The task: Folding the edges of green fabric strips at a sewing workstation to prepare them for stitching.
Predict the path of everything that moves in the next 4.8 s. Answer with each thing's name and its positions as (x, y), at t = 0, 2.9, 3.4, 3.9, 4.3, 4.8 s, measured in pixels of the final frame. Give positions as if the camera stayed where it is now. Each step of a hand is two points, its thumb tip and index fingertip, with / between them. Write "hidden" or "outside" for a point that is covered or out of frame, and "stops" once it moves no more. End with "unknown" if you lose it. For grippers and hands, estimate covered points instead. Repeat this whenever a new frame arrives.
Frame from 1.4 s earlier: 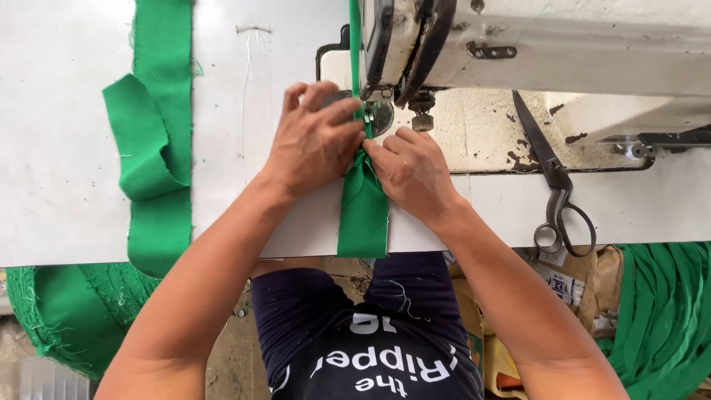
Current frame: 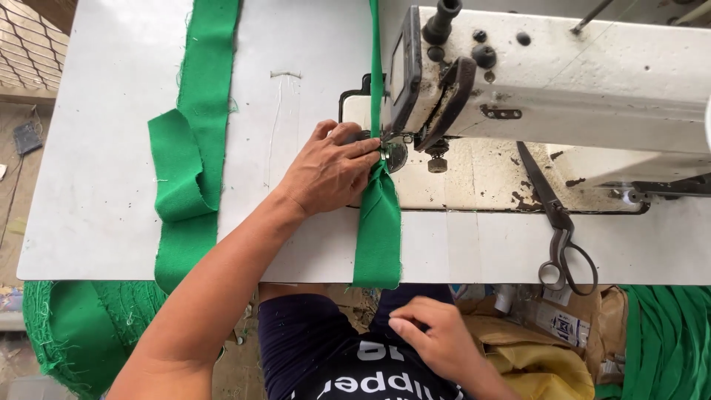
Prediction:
green fabric strip: (379, 187) (386, 229) (386, 235) (386, 242) (385, 289) (383, 295)
left hand: (367, 165)/(376, 159) (380, 397)/(380, 394) unknown

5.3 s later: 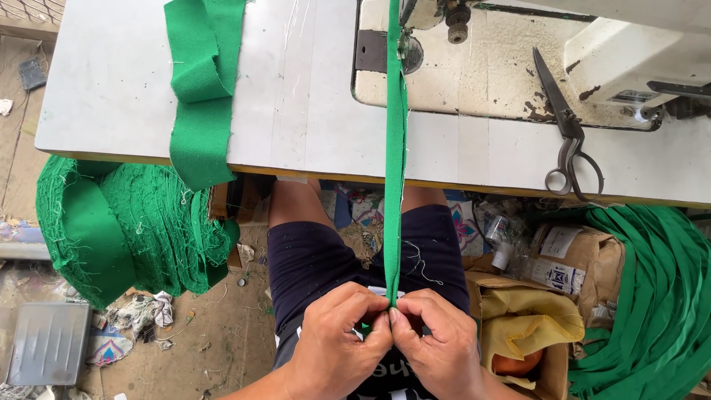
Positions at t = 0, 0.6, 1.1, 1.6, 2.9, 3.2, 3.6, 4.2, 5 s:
green fabric strip: (394, 167) (393, 141) (394, 141) (401, 148) (406, 143) (404, 141) (407, 143) (404, 151) (401, 158)
left hand: (381, 311)/(389, 308) (383, 308)/(368, 322) (374, 286)/(376, 313) (378, 189)/(394, 183) (399, 210)/(381, 208) (404, 211)/(389, 210) (403, 218)/(392, 217) (404, 225)/(388, 227) (398, 224)/(381, 231)
right hand: (394, 311)/(393, 313) (408, 328)/(379, 303) (388, 292)/(382, 290) (390, 300)/(386, 299) (408, 292)/(404, 298) (406, 292)/(405, 297) (410, 290)/(413, 297) (412, 295)/(409, 299) (411, 298)/(408, 300)

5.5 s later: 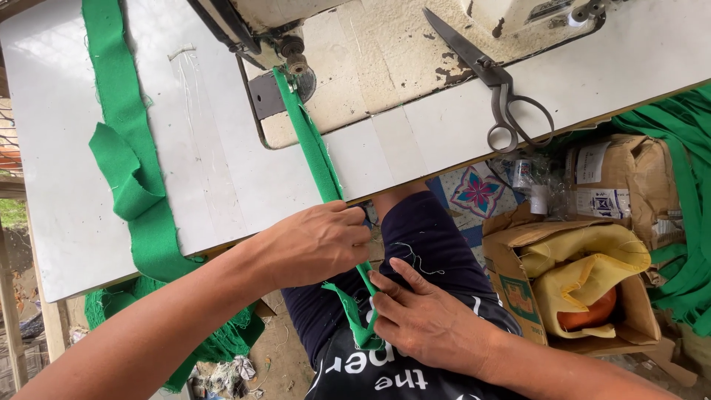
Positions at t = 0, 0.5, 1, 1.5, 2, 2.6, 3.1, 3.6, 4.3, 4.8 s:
green fabric strip: (330, 189) (335, 193) (338, 190) (332, 194) (332, 196) (331, 200) (322, 199) (323, 206) stops
left hand: (365, 254)/(350, 257) (362, 250)/(338, 260) (380, 251)/(365, 258) (367, 246)/(355, 267) (363, 249)/(350, 265) (366, 255)/(349, 272) (358, 261)/(339, 276) (319, 191)/(302, 196) (324, 183)/(305, 197) (315, 178)/(303, 194)
right hand: (393, 314)/(391, 320) (383, 321)/(383, 317) (390, 320)/(385, 316) (393, 322)/(375, 307) (396, 309)/(382, 308) (383, 301)/(385, 306) (363, 321)/(363, 318) (346, 294)/(348, 295) (339, 297)/(362, 301) (341, 290)/(367, 299)

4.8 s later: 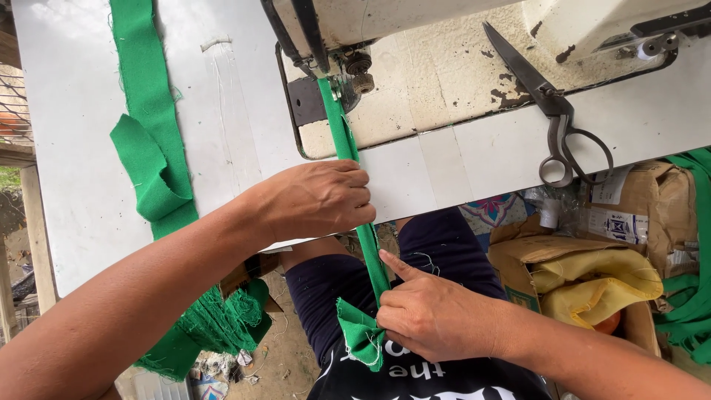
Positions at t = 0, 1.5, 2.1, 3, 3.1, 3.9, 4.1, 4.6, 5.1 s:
green fabric strip: (367, 233) (378, 246) (374, 248) (348, 172) (346, 172) (352, 193) (353, 193) (354, 195) (356, 189)
left hand: (357, 197)/(345, 214) (365, 215)/(356, 222) (368, 219)/(347, 232) (360, 227)/(362, 223) (359, 229)/(361, 224) (344, 153)/(339, 164) (342, 156)/(342, 164) (342, 191)/(345, 185) (319, 162)/(338, 158)
right hand: (381, 319)/(408, 331) (397, 321)/(411, 334) (389, 322)/(409, 338) (388, 310)/(401, 311) (391, 296)/(400, 299) (371, 275)/(389, 282) (374, 284)/(391, 286) (380, 282)/(380, 276) (385, 282)/(378, 277)

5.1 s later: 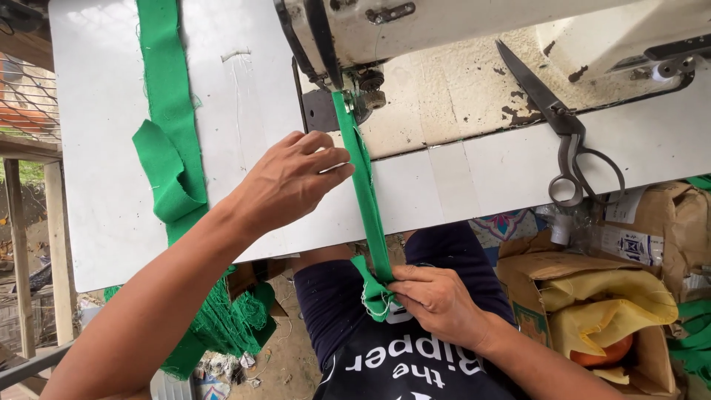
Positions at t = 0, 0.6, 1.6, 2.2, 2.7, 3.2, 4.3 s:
green fabric strip: (367, 200) (365, 203) (365, 203) (363, 211) (364, 222) (355, 203) (357, 202)
left hand: (331, 172)/(350, 169) (360, 159)/(339, 175) (344, 161)/(339, 178) (349, 175)/(346, 187) (344, 174)/(346, 196) (354, 176)/(346, 149) (355, 180)/(356, 155)
right hand: (391, 293)/(385, 287) (390, 295)/(382, 291) (393, 298)/(398, 312) (377, 304)/(377, 306) (369, 303)/(372, 307) (357, 312)/(359, 316) (367, 293)/(372, 302)

